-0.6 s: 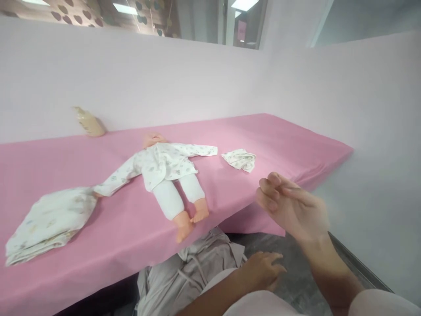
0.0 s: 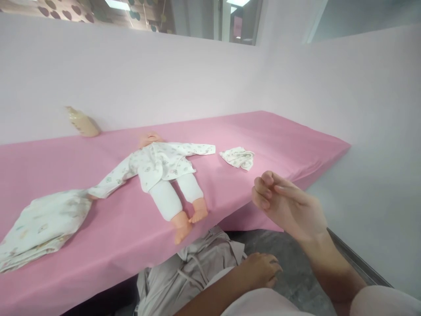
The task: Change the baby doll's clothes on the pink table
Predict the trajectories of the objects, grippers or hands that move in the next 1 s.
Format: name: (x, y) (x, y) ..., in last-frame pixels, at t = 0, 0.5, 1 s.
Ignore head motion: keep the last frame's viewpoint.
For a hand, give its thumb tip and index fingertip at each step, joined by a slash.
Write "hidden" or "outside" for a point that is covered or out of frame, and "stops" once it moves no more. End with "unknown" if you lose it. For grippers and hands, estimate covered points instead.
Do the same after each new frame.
right hand: (273, 187)/(276, 188) (263, 179)/(273, 181) (259, 181)/(271, 179)

